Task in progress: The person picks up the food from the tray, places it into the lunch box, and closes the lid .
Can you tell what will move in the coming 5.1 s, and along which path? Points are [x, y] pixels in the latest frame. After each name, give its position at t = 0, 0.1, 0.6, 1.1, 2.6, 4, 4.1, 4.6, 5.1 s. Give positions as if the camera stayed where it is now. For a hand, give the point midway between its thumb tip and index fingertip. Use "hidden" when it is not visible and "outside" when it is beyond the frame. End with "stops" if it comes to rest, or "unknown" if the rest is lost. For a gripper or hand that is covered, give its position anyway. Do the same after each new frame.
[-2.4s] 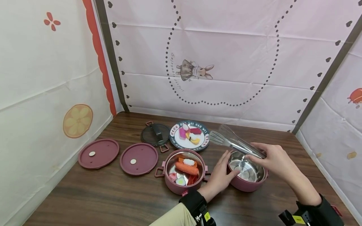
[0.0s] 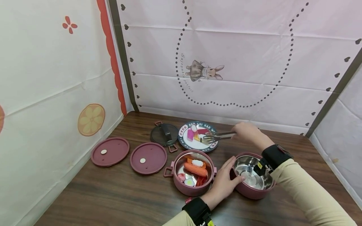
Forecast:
metal tongs: [223, 136] [224, 135] [242, 131] [279, 143] [275, 138] [221, 115] [220, 115] [215, 116] [215, 118]
yellow egg sushi with black band: [202, 139] [202, 139] [215, 132] [243, 146] [246, 180] stops
right hand: [224, 136] [225, 136] [244, 133] [282, 144] [272, 140] [220, 112] [218, 113] [212, 114] [212, 117]

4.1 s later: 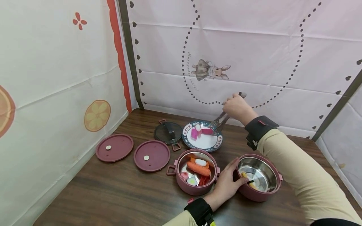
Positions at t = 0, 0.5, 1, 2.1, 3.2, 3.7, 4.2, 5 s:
metal tongs: [225, 116] [220, 116] [219, 118] [246, 116] hidden [269, 136] [249, 123] [225, 127]
dark red sushi: [208, 131] [206, 131] [207, 131] [225, 127] hidden [255, 174] stops
right hand: [223, 113] [217, 113] [217, 117] [243, 116] unknown

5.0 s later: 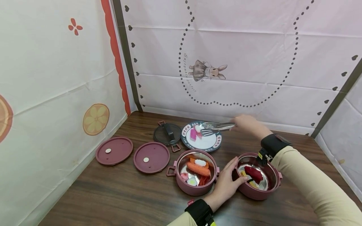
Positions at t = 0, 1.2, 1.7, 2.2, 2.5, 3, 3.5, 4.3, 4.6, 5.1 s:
metal tongs: [223, 126] [228, 126] [249, 124] [279, 128] [296, 140] [305, 154] [289, 145] [261, 123] [249, 120] [225, 116]
pink sushi with white rice: [199, 131] [202, 130] [220, 130] [244, 136] [255, 147] [262, 179] stops
right hand: [222, 127] [226, 126] [245, 124] [280, 127] [300, 139] [310, 155] [290, 145] [260, 124] [247, 120] [223, 116]

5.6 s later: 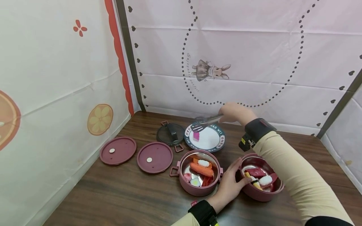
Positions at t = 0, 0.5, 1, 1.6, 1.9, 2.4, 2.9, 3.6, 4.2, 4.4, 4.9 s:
metal tongs: [214, 119] [209, 127] [208, 129] [214, 126] [224, 127] [248, 133] [278, 153] [296, 164] [313, 168] [312, 169] [305, 177]
magenta sushi: [196, 135] [196, 135] [197, 134] [201, 131] [207, 131] [223, 132] [249, 148] [255, 171] stops
right hand: [212, 120] [208, 128] [208, 128] [215, 125] [224, 128] [249, 136] [281, 155] [298, 166] [309, 169] [310, 173] [301, 181]

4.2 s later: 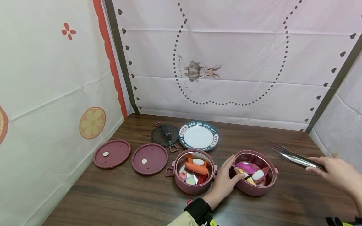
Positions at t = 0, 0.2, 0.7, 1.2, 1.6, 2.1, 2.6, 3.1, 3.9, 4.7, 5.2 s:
metal tongs: [301, 162] [300, 163] [295, 171] [293, 173] [294, 172] [297, 176] stops
right hand: [298, 163] [299, 167] [292, 175] [288, 177] [283, 170] [274, 162] [269, 159] [261, 158] [249, 155] [232, 152] [215, 154]

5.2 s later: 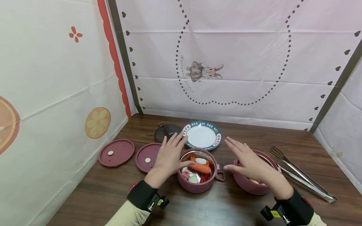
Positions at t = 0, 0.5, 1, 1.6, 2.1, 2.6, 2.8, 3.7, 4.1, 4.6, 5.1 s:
round mauve lid with white valve: [150, 157] [150, 157] [150, 157] [153, 157] [153, 156] [170, 147] [181, 150] [198, 164] stops
left hand: [184, 149] [168, 147] [150, 150] [148, 156] [146, 154] [160, 147] [172, 150] [189, 163] [189, 165] [192, 165] [193, 166]
right hand: [216, 153] [198, 159] [196, 164] [196, 165] unknown

